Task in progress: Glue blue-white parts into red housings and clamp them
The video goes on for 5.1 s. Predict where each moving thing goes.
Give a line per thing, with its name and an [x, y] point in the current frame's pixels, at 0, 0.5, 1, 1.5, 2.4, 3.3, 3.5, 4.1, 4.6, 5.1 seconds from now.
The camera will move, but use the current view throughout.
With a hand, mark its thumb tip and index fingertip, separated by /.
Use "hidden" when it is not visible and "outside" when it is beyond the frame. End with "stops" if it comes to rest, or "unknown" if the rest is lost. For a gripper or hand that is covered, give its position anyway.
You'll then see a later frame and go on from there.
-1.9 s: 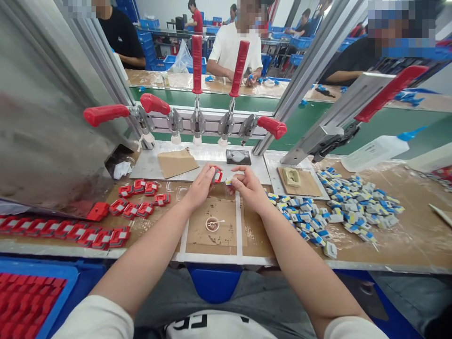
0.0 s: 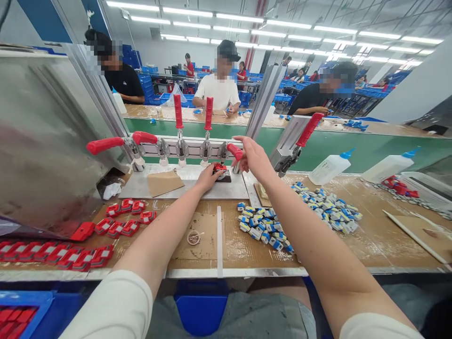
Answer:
red plastic housing: [148, 217] [148, 217] [148, 217] [148, 217] [148, 217] [148, 217] [158, 211] [188, 195] [199, 203] [202, 206]
red-handled toggle clamp lever: [235, 151] [230, 166] [227, 170] stops
thin glue applicator stick: [198, 235] [198, 235] [198, 235] [198, 235] [198, 235] [198, 235] [198, 235] [199, 233] [200, 231] [209, 200]
left hand: [223, 171]/[221, 165] [222, 171]/[221, 165] [223, 172]/[222, 166] [223, 178]/[221, 166] [223, 175]/[222, 165] [216, 182]/[216, 171] [181, 203]/[183, 193] [191, 202]/[189, 194] [205, 210]/[203, 201] [207, 214]/[205, 205]
right hand: [241, 142]/[233, 146] [227, 160]/[227, 162] [225, 174]/[224, 176] [224, 170]/[224, 174] [224, 168]/[225, 173] [220, 182]/[220, 177] [228, 201]/[226, 193] [187, 233]/[198, 234] [197, 219]/[213, 226] [209, 191]/[216, 203]

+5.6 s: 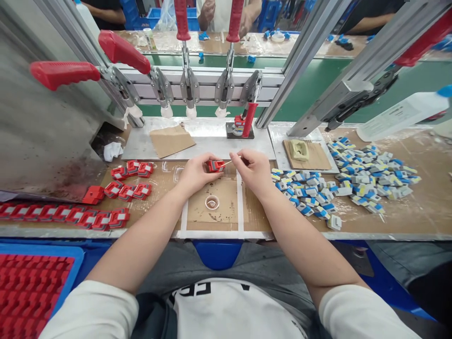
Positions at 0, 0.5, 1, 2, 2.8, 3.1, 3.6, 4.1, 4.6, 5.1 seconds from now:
red plastic housing: [215, 166] [216, 166] [215, 162] [214, 156] [215, 161] [221, 160] [233, 153] [228, 133] [238, 127] [236, 124]
blue-white plastic part: hidden hidden hidden [243, 155] [226, 158] [229, 159] [239, 152] [233, 134] hidden hidden
red-handled toggle clamp lever: [249, 121] [249, 121] [249, 121] [249, 121] [249, 121] [249, 121] [249, 121] [248, 118] [265, 105] [252, 112]
thin glue applicator stick: [228, 162] [227, 163] [227, 164] [215, 201] stops
left hand: [223, 174]/[220, 164] [224, 175]/[221, 165] [225, 171]/[220, 160] [222, 165]/[218, 153] [213, 164]/[219, 156] [213, 163]/[224, 155] [236, 159]/[244, 139] [233, 146]/[235, 126] [238, 138]/[243, 120] [236, 136]/[239, 119]
right hand: [230, 153]/[239, 167] [229, 154]/[235, 167] [228, 162]/[234, 174] [243, 160]/[240, 148] [225, 159]/[225, 152] [230, 155]/[226, 153] [242, 151]/[236, 147] [254, 122]/[250, 127] [281, 117]/[271, 98] [253, 131]/[244, 125]

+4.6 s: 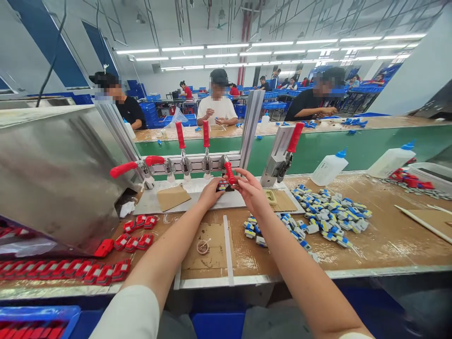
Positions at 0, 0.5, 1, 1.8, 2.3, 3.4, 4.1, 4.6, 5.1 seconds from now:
red plastic housing: [150, 222] [150, 222] [150, 222] [150, 222] [150, 222] [150, 222] [173, 217] [190, 212] [204, 203]
left hand: [223, 192]/[225, 180] [222, 190]/[222, 179] [223, 190]/[221, 177] [227, 186]/[224, 180] [228, 185]/[224, 180] [183, 207]/[179, 206] [179, 224]/[173, 222] [193, 219]/[195, 208] [209, 209]/[209, 197]
right hand: [236, 180]/[232, 170] [233, 186]/[226, 182] [231, 168]/[226, 164] [222, 175]/[222, 177] [221, 179]/[224, 181] [221, 192]/[222, 188] [203, 247]/[217, 248] [206, 243]/[215, 244] [203, 243]/[216, 241]

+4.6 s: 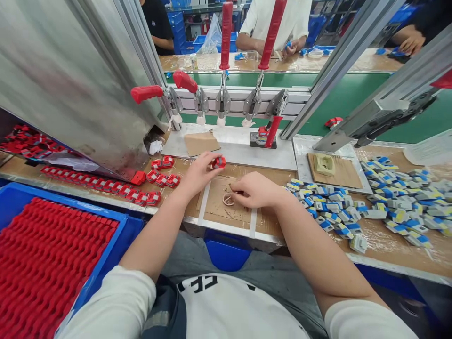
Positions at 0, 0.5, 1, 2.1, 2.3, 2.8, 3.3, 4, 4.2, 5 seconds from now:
red plastic housing: [218, 162] [236, 153] [237, 166] [236, 165] [237, 163] [237, 162] [237, 160] [236, 155] [237, 155] [236, 149]
thin glue applicator stick: [230, 196] [230, 195] [251, 159] [249, 162] [247, 161] [244, 160] [249, 162] [230, 194] stops
left hand: [221, 170]/[225, 158] [242, 162]/[243, 149] [239, 176]/[242, 167] [239, 173]/[242, 164] [240, 172]/[243, 161] [242, 171]/[244, 162] [240, 168]/[244, 159] [242, 163]/[242, 149] [245, 164]/[244, 152] [242, 159]/[241, 140]
right hand: [232, 195]/[242, 199] [229, 196]/[244, 196] [256, 155]/[261, 166] [254, 157]/[260, 166] [252, 155]/[259, 166] [248, 154]/[257, 167] [254, 156]/[260, 166] [246, 181]/[256, 185] [285, 186]/[290, 186] [278, 188]/[279, 190]

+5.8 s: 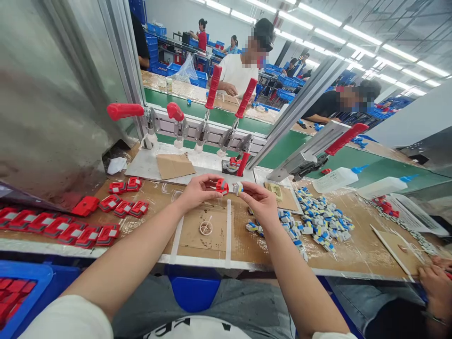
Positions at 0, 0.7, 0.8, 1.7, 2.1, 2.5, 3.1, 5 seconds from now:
red plastic housing: [222, 186] [226, 196] [228, 197] [245, 194] [244, 192] [240, 186] [225, 172] [235, 161]
blue-white plastic part: [237, 188] [234, 196] [235, 197] [250, 194] [249, 193] [244, 190] [231, 173] [241, 162]
red-handled toggle clamp lever: [243, 164] [243, 164] [243, 164] [243, 164] [243, 164] [243, 164] [243, 164] [264, 159]
left hand: [224, 197]/[223, 181] [225, 200]/[229, 196] [225, 201]/[231, 197] [240, 198]/[248, 191] [241, 199]/[249, 189] [244, 193]/[241, 180] [232, 182]/[227, 170] [240, 167]/[236, 164]
right hand: [239, 194]/[239, 185] [238, 194]/[230, 189] [239, 194]/[230, 189] [260, 190]/[242, 184] [257, 193]/[240, 185] [251, 190]/[236, 186] [252, 174]/[250, 171] [269, 150]/[258, 148]

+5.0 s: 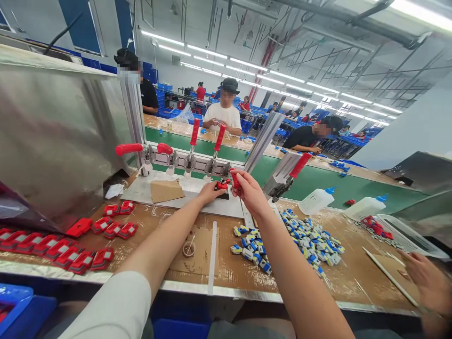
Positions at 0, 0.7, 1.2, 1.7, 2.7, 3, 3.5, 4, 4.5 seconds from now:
red plastic housing: [221, 186] [221, 187] [222, 186] [221, 185] [222, 186] [221, 186] [220, 187] [214, 189] [210, 189]
red-handled toggle clamp lever: [236, 182] [231, 187] [231, 185] [232, 183] [230, 186] [228, 187] stops
left hand: [226, 191]/[223, 188] [225, 191]/[222, 188] [225, 191]/[222, 187] [224, 190]/[222, 187] [224, 191]/[222, 188] [223, 191]/[222, 188] [222, 194]/[222, 186] [217, 198]/[216, 182] [217, 197]/[217, 185]
right hand: [236, 174]/[231, 173] [228, 187]/[227, 187] [229, 183]/[227, 184] [230, 180]/[227, 182] [228, 187]/[225, 189] [225, 193]/[223, 195] [220, 197]/[217, 195] [224, 207]/[220, 207] [209, 219]/[207, 223]

